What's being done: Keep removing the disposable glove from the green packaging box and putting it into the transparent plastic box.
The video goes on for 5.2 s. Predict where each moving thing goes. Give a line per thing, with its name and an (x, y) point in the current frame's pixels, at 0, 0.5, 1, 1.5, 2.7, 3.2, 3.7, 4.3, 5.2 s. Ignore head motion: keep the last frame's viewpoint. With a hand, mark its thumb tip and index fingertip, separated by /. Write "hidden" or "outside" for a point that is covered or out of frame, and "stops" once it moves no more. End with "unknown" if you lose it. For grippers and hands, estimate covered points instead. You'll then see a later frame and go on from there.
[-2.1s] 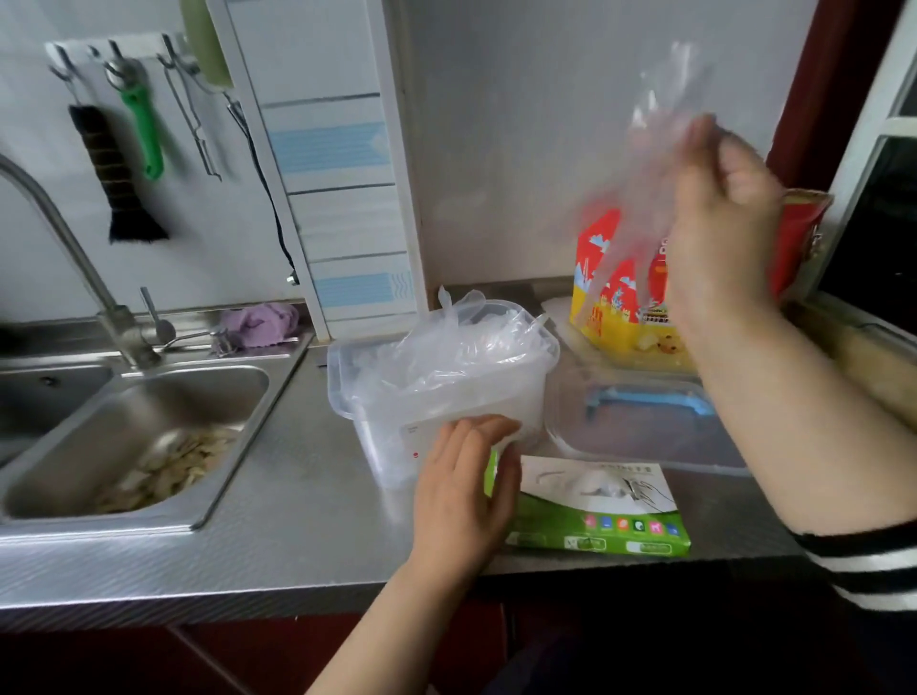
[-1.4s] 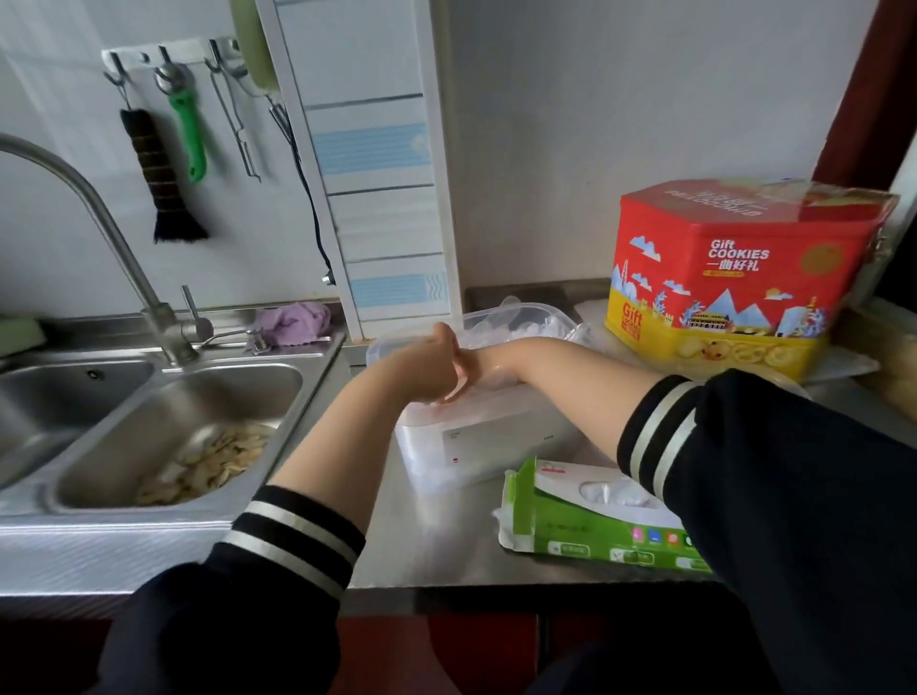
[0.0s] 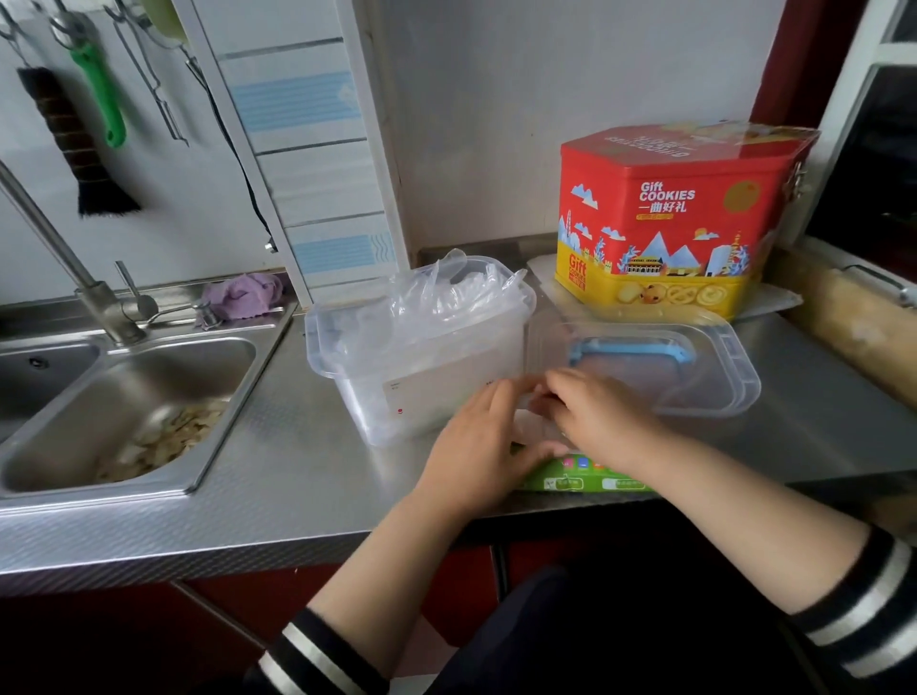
clear disposable glove: (536, 423) (566, 310) (432, 163) (418, 204) (422, 297) (425, 296) (420, 332) (431, 313) (422, 316)
left hand: (567, 441)/(538, 383) (567, 449)/(529, 390) (324, 170)/(432, 197) (386, 177)/(400, 184) (362, 324)/(370, 326) (388, 316)/(396, 312) (388, 322)/(389, 305) (436, 342)/(418, 309) (395, 327)/(403, 313)
right hand: (528, 395)/(537, 398) (598, 223)/(589, 243) (458, 141)/(457, 153) (448, 225)/(461, 226) (454, 254)/(453, 256) (488, 349)/(491, 355) (417, 293)/(390, 323) (453, 342)/(456, 326) (416, 342)/(383, 290)

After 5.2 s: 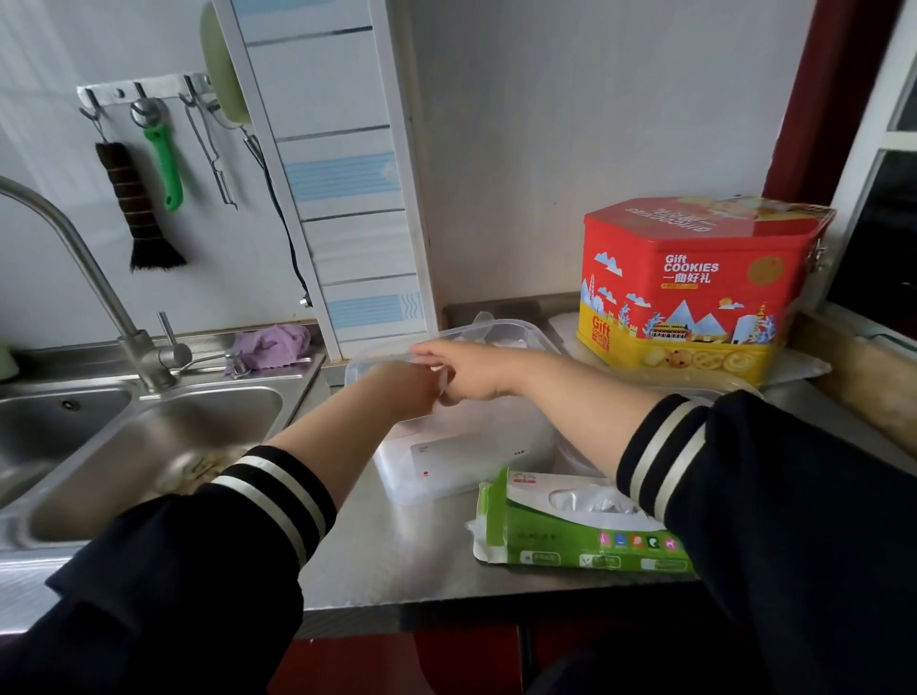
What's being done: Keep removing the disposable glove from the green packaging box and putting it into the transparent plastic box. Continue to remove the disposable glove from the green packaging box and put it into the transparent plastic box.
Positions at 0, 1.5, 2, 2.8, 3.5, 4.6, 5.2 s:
clear disposable glove: hidden (572, 498) (596, 457) (496, 348) (443, 376) hidden hidden
left hand: (425, 385)/(431, 371) (587, 508)/(558, 465) (594, 521)/(557, 458) (481, 300)/(471, 268) (419, 412)/(421, 393) (604, 540)/(580, 450) (597, 512)/(580, 471)
right hand: (446, 402)/(414, 349) (564, 514)/(572, 507) (607, 397)/(604, 407) (517, 315)/(513, 311) (470, 392)/(469, 384) (567, 491)/(584, 498) (633, 320)/(638, 324)

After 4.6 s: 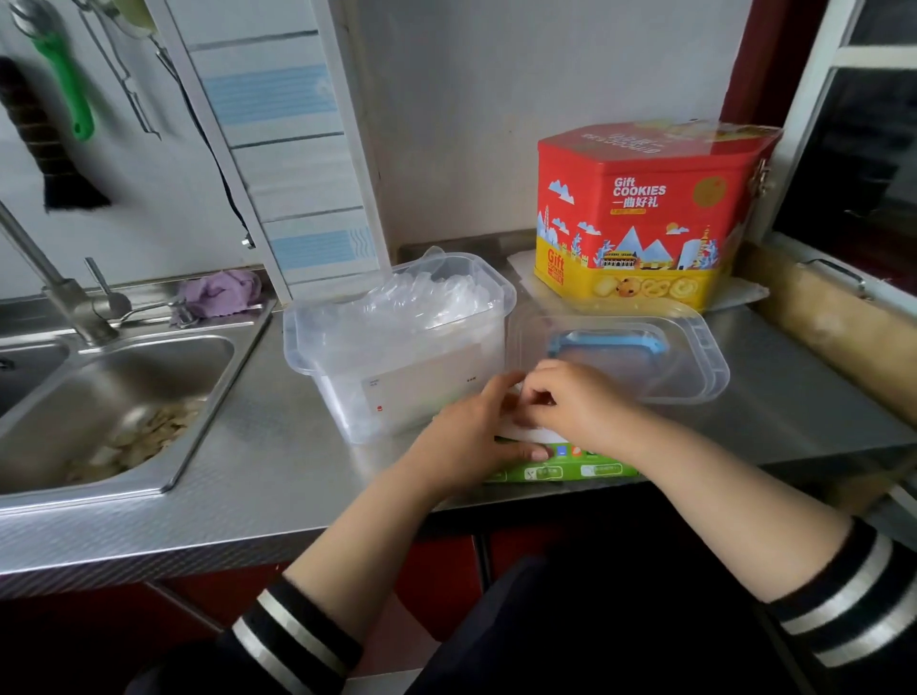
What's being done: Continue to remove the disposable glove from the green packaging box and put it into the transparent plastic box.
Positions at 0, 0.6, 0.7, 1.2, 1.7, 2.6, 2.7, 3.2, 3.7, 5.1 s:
clear disposable glove: hidden (529, 301) (529, 294) (469, 286) (379, 304) (422, 299) (422, 299) hidden hidden hidden
clear disposable glove: hidden hidden hidden hidden hidden hidden hidden hidden (547, 350) (378, 316)
left hand: (547, 454)/(527, 375) (539, 428)/(525, 393) (513, 369)/(523, 369) (429, 235)/(436, 240) (336, 285)/(339, 260) (368, 298)/(368, 297) (377, 295)/(377, 297) (547, 455)/(512, 372) (546, 454)/(506, 383) (324, 301)/(347, 273)
right hand: (514, 414)/(528, 417) (569, 233)/(571, 235) (571, 231)/(574, 229) (499, 230)/(494, 230) (391, 325)/(415, 338) (466, 296)/(475, 307) (479, 369)/(491, 368) (508, 412)/(519, 417) (560, 284)/(552, 295) (413, 342)/(387, 328)

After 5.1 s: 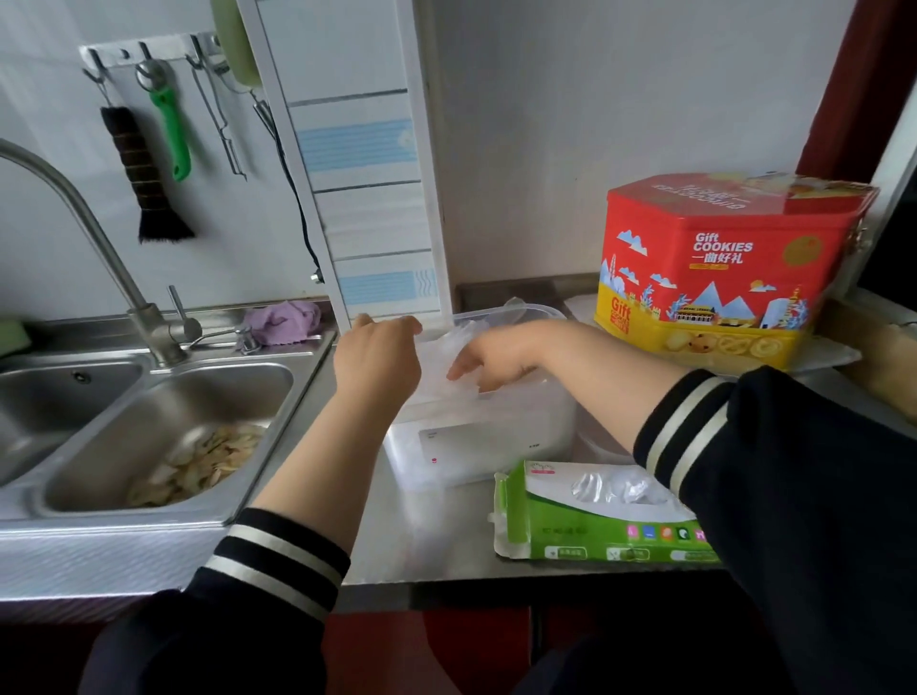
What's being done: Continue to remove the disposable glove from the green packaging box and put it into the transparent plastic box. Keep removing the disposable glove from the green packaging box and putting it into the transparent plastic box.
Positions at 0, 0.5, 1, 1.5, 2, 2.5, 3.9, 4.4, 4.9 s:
clear disposable glove: (444, 361) (470, 356) (477, 338) (480, 336) (466, 364) (469, 355) hidden hidden hidden
clear disposable glove: hidden hidden hidden hidden hidden hidden hidden (615, 472) (688, 343)
left hand: (394, 345)/(416, 317) (430, 384)/(449, 384) (462, 371)/(460, 366) (438, 323)/(443, 326) (445, 337)/(458, 330) (447, 392)/(475, 372) (618, 527)/(593, 448) (618, 527)/(583, 447) (648, 453)/(604, 410)
right hand: (478, 391)/(450, 373) (493, 377)/(474, 358) (587, 364)/(584, 363) (594, 398)/(591, 399) (504, 358)/(479, 357) (476, 393)/(474, 391) (580, 478)/(588, 481) (605, 415)/(607, 432) (726, 268)/(708, 302)

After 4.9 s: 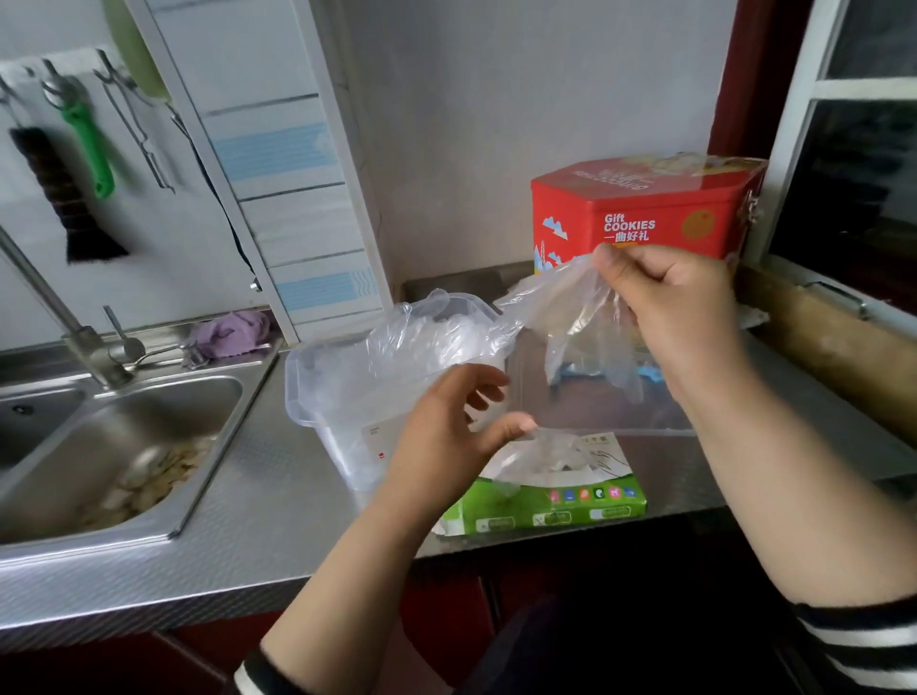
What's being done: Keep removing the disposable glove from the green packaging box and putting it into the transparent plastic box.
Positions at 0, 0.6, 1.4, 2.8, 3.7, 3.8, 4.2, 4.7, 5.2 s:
clear disposable glove: (573, 315) (411, 281) (404, 352) hidden hidden hidden hidden hidden hidden
clear disposable glove: hidden (541, 460) (541, 460) (543, 406) (381, 287) (365, 333) (355, 361) (385, 351) hidden
left hand: (544, 419)/(510, 384) (360, 302)/(337, 271) (366, 385)/(367, 392) (541, 505)/(510, 438) (335, 420)/(327, 389) (339, 418)/(332, 384) (338, 419)/(336, 388) (338, 420)/(332, 390) (484, 463)/(476, 425)
right hand: (595, 244)/(587, 276) (392, 333)/(379, 291) (433, 365)/(453, 364) (543, 342)/(532, 359) (326, 313)/(322, 306) (326, 363)/(331, 367) (338, 343)/(344, 365) (475, 209)/(466, 246) (503, 476)/(500, 458)

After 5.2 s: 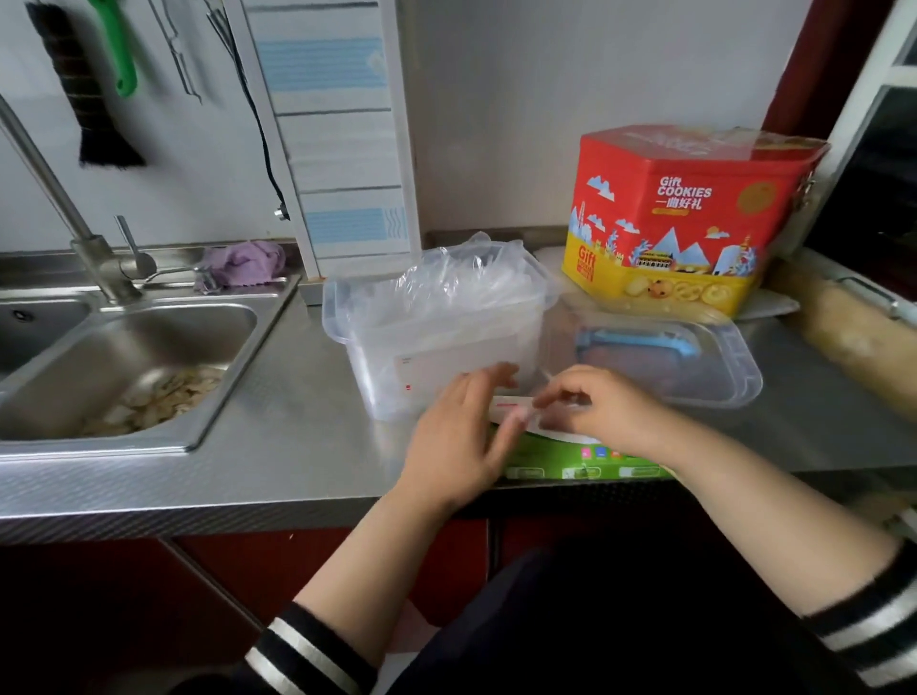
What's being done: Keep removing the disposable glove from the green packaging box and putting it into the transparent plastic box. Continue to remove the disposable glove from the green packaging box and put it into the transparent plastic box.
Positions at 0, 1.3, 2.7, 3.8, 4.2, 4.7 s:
clear disposable glove: hidden (650, 263) (418, 279) (460, 294) stops
left hand: (524, 409)/(515, 373) (578, 454)/(534, 385) (448, 327)/(444, 307) (398, 288)/(393, 315) (410, 298)/(393, 282) (340, 289)/(346, 263)
right hand: (533, 427)/(533, 409) (676, 216)/(650, 206) (411, 290)/(417, 295) (618, 268)/(617, 272) (545, 428)/(547, 416) (539, 396)/(547, 408)

